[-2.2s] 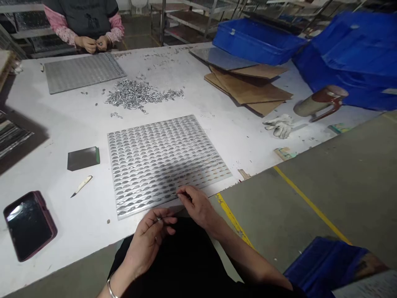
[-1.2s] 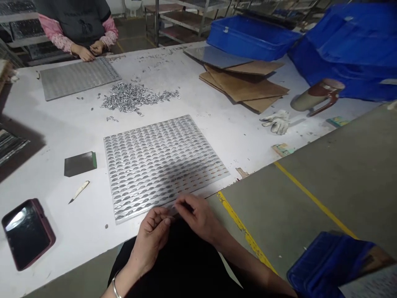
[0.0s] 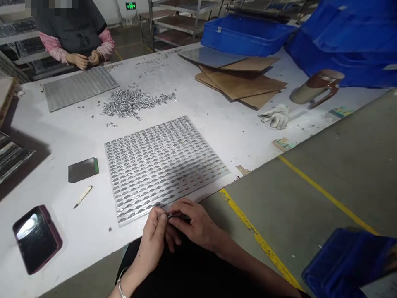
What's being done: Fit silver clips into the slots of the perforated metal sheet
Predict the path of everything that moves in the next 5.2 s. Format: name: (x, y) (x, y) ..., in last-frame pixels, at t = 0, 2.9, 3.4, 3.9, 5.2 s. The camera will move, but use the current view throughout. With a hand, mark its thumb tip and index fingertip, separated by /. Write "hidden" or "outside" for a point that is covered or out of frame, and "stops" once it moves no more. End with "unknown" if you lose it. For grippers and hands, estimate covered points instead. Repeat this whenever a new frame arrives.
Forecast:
handful of silver clips: hidden hidden hidden (173, 234) (164, 239)
left hand: (165, 211)/(166, 217) (84, 207)/(82, 210) (149, 197)/(155, 191) (174, 207)/(181, 215) (172, 220)/(178, 223)

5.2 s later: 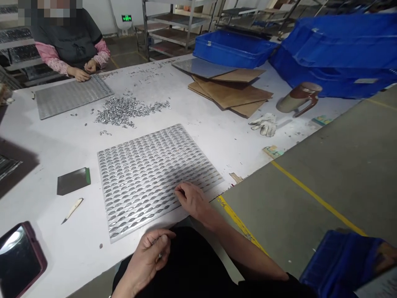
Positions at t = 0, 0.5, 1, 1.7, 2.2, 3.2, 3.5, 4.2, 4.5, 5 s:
handful of silver clips: (159, 257) (162, 247) (169, 243) (171, 250) (168, 256) (166, 254) (166, 255) (172, 252) (171, 251) (175, 248)
left hand: (168, 235)/(173, 239) (169, 231)/(166, 234) (171, 228)/(175, 229) (173, 233)/(177, 229) (176, 237)/(178, 239) (173, 235)/(175, 240) (173, 236)/(176, 241) (176, 232)/(174, 238) (176, 239)/(180, 235) (175, 236)/(183, 234)
right hand: (178, 191)/(177, 195) (179, 219)/(175, 218) (185, 212)/(182, 213) (182, 203)/(181, 203) (180, 236)/(180, 237) (177, 205)/(171, 208) (179, 205)/(171, 208) (187, 218)/(185, 219) (184, 200)/(183, 203) (187, 202)/(187, 205)

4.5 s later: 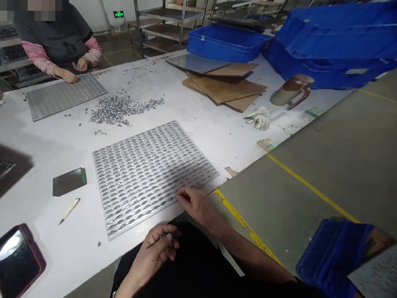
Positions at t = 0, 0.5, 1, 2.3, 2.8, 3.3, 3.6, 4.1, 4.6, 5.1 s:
handful of silver clips: (167, 246) (171, 243) (168, 243) (161, 254) (169, 244) (163, 245) (165, 250) (166, 247) (159, 254) (162, 250)
left hand: (172, 234)/(176, 230) (171, 231)/(179, 228) (167, 223)/(175, 230) (167, 231)/(172, 238) (165, 219)/(175, 220) (160, 221)/(171, 236) (162, 223)/(176, 234) (168, 224)/(170, 238) (166, 231)/(166, 243) (169, 227)/(169, 239)
right hand: (180, 196)/(179, 198) (182, 197)/(182, 200) (172, 232)/(174, 235) (178, 182)/(180, 184) (171, 237)/(168, 239) (168, 232)/(166, 234) (167, 239)/(168, 243) (176, 231)/(174, 236) (188, 200)/(184, 196) (182, 188)/(179, 190)

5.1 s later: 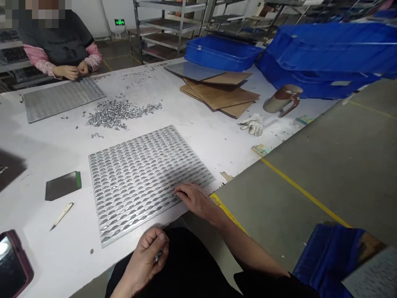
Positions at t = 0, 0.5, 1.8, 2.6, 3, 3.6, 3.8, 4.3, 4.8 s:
handful of silver clips: (157, 257) (154, 252) (160, 255) (160, 243) (160, 250) (159, 248) (158, 250) (159, 246) (163, 247)
left hand: (164, 233)/(164, 245) (164, 238)/(166, 238) (166, 234)/(168, 242) (163, 226)/(165, 228) (164, 229)/(166, 235) (164, 228)/(165, 236) (163, 228)/(166, 233) (162, 229)/(167, 226) (168, 226)/(165, 228)
right hand: (178, 193)/(175, 195) (179, 191)/(178, 192) (182, 196)/(181, 195) (178, 213)/(176, 216) (187, 183)/(184, 182) (183, 181)/(183, 182) (181, 178)/(181, 181) (182, 185)/(181, 185) (176, 232)/(175, 232)

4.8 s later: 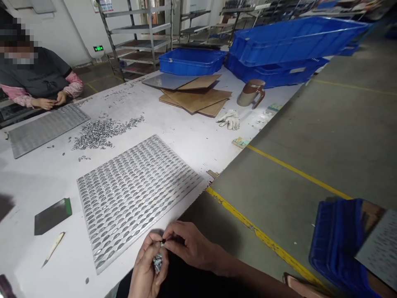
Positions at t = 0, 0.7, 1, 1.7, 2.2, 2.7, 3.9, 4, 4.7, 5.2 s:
left hand: (160, 239)/(159, 241) (154, 239)/(156, 251) (161, 244)/(164, 247) (162, 246)/(165, 250) (163, 249)/(165, 252) (154, 232)/(166, 230) (161, 236)/(169, 238) (161, 235)/(169, 237) (160, 235)/(168, 237) (158, 235)/(167, 237)
right hand: (167, 244)/(166, 244) (161, 243)/(162, 241) (172, 221)/(169, 221) (176, 195)/(174, 193) (169, 198)/(170, 203) (165, 246)/(161, 247) (179, 198)/(177, 200) (179, 198)/(177, 201) (172, 190)/(174, 193) (172, 188)/(173, 193)

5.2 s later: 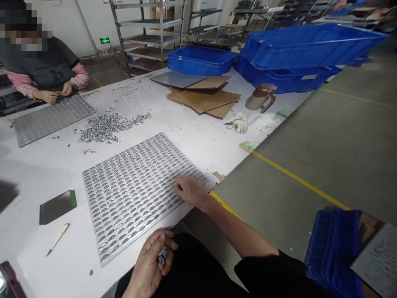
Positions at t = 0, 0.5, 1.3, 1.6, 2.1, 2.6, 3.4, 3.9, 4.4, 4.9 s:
handful of silver clips: (163, 255) (176, 248) (175, 252) (173, 249) (173, 247) (169, 249) (152, 263) (151, 269) (145, 273) (150, 262)
left hand: (164, 232)/(172, 235) (169, 217)/(179, 215) (167, 221)/(182, 228) (175, 226)/(176, 239) (177, 233)/(179, 233) (173, 234)/(175, 235) (155, 244)/(159, 246) (156, 245)/(160, 248) (150, 250)/(154, 254) (147, 238)/(159, 242)
right hand: (178, 187)/(179, 191) (179, 239)/(181, 246) (179, 241)/(182, 240) (180, 230)/(182, 229) (190, 186)/(187, 188) (184, 186)/(182, 188) (169, 180)/(172, 185) (163, 185)/(163, 188) (142, 196)/(146, 199) (148, 203)/(150, 207)

